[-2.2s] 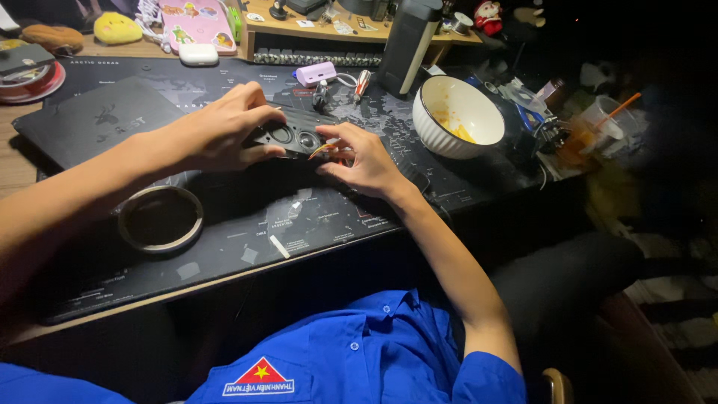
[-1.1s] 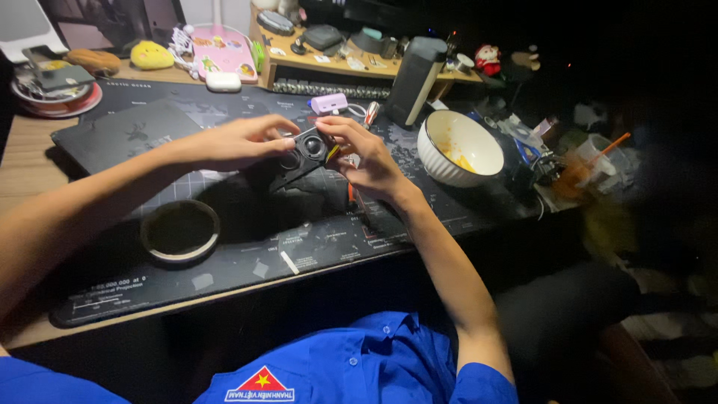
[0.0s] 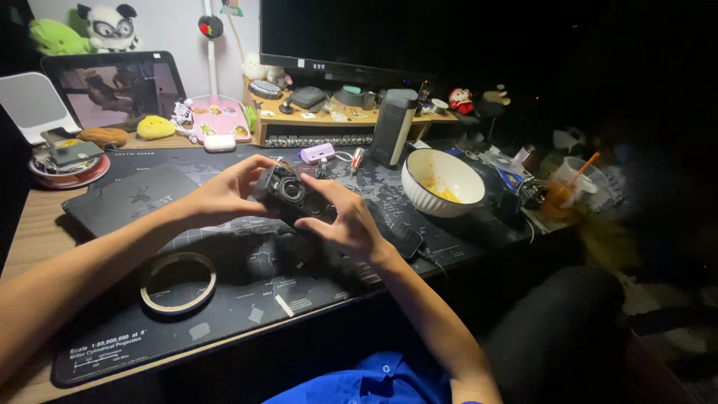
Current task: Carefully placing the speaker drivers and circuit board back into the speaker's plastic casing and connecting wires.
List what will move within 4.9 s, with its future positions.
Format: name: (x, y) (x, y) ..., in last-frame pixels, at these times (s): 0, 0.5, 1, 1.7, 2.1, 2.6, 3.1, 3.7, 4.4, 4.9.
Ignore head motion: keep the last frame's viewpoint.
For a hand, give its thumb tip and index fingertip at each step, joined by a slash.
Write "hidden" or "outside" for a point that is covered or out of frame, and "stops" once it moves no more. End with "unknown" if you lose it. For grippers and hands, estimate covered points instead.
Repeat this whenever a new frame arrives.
black plastic speaker casing: (292, 202) (300, 218) (299, 222) (301, 223) (301, 222) (302, 223) (301, 215) (309, 220) stops
black speaker driver panel: (298, 193) (303, 210) (303, 213) (304, 215) (303, 214) (304, 214) (320, 208) (326, 191) (325, 192) (314, 196)
left hand: (275, 214)/(284, 165) (272, 234)/(279, 191) (287, 239)/(282, 194) (289, 239)/(285, 197) (292, 241)/(283, 200) (288, 240)/(283, 201) (276, 234)/(279, 196) (279, 229)/(300, 195) (285, 234)/(300, 201) (287, 234)/(293, 210)
right hand: (298, 222)/(300, 173) (309, 228)/(302, 196) (309, 227)/(302, 198) (308, 230)/(302, 201) (309, 229)/(301, 201) (311, 229)/(301, 201) (326, 226)/(323, 193) (340, 212)/(330, 174) (340, 213)/(329, 175) (328, 202)/(323, 176)

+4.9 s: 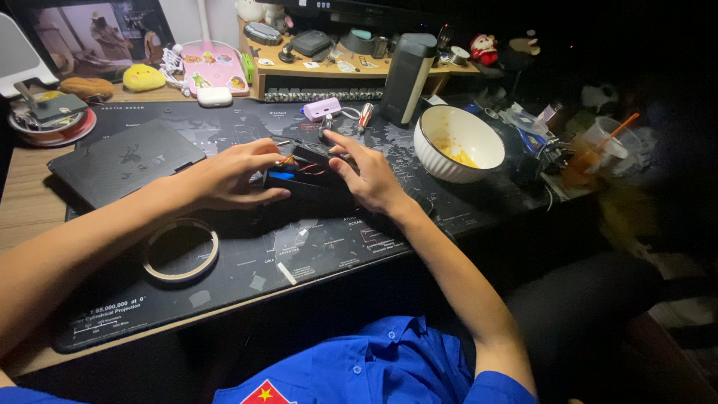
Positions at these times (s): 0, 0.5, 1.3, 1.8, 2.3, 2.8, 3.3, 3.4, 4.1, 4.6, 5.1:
black speaker driver panel: (316, 155) (315, 160) (316, 161) (316, 163) (315, 161) (314, 160) (311, 179) (310, 176) (306, 175) stops
left hand: (287, 196)/(294, 170) (280, 206)/(287, 174) (280, 207)/(283, 176) (274, 207)/(280, 167) (278, 196)/(287, 164) (279, 180)/(279, 168) (277, 158)/(278, 159) (277, 153)/(278, 154) (272, 153)/(273, 145) (268, 156)/(275, 152) (268, 205)/(283, 141)
right hand: (331, 162)/(327, 133) (334, 181)/(334, 169) (326, 198)/(329, 174) (329, 184)/(329, 154) (326, 164)/(319, 139) (329, 177)/(321, 140) (325, 194)/(317, 160) (322, 193)/(314, 159) (314, 192)/(307, 160) (298, 189)/(293, 163) (297, 183)/(291, 162)

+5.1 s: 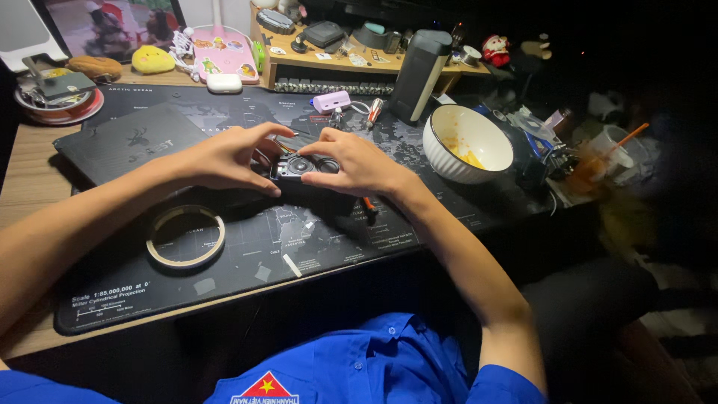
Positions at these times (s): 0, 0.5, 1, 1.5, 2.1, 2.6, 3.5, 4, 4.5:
black plastic speaker casing: (314, 184) (316, 183) (316, 166) (315, 166) (317, 166) (313, 161) (314, 163) (317, 171) (320, 183)
black speaker driver panel: (312, 166) (311, 165) (321, 154) (319, 155) (322, 155) (334, 140) (331, 137) (334, 144) (329, 151)
left hand: (275, 197)/(293, 133) (279, 196)/(296, 133) (293, 177)/(300, 112) (296, 175)/(299, 119) (294, 179)/(299, 119) (290, 178)/(294, 107) (283, 169)/(287, 99) (282, 178)/(295, 112) (279, 191)/(297, 133)
right hand: (305, 177)/(300, 155) (305, 173)/(301, 155) (320, 167)/(311, 133) (314, 171)/(312, 130) (319, 171)/(316, 133) (346, 155)/(334, 120) (341, 123)/(324, 121) (323, 159)/(329, 121) (320, 166)/(327, 128)

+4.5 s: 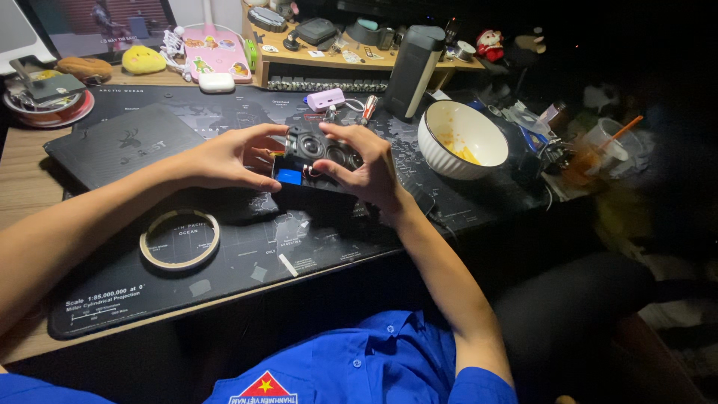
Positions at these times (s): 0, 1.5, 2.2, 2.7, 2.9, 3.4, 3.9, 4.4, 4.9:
black speaker driver panel: (322, 149) (312, 164) (307, 165) (305, 166) stops
left hand: (273, 191)/(290, 132) (288, 164)/(299, 141) (286, 156)/(290, 144) (285, 153)/(286, 150) (285, 154)/(287, 150) (283, 151)/(284, 149) stops
right hand: (313, 165)/(319, 126) (309, 179)/(310, 149) (304, 180)/(304, 149) (304, 180)/(301, 149) (303, 179)/(300, 149) (302, 178)/(298, 148) (302, 177)/(297, 148) stops

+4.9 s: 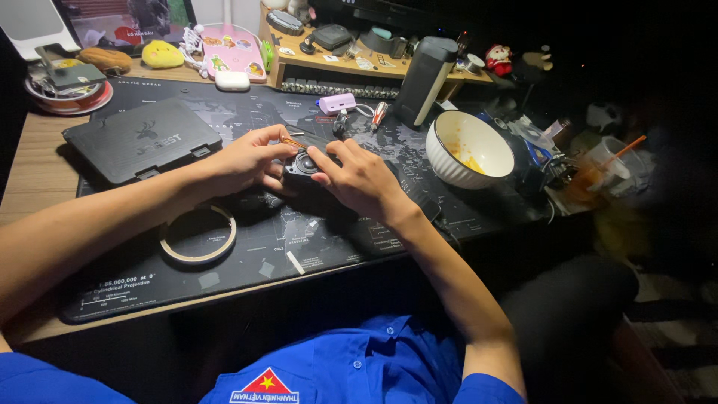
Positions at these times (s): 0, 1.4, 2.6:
left hand: (297, 151)/(294, 150) (303, 165)/(302, 149) (307, 157)/(305, 144)

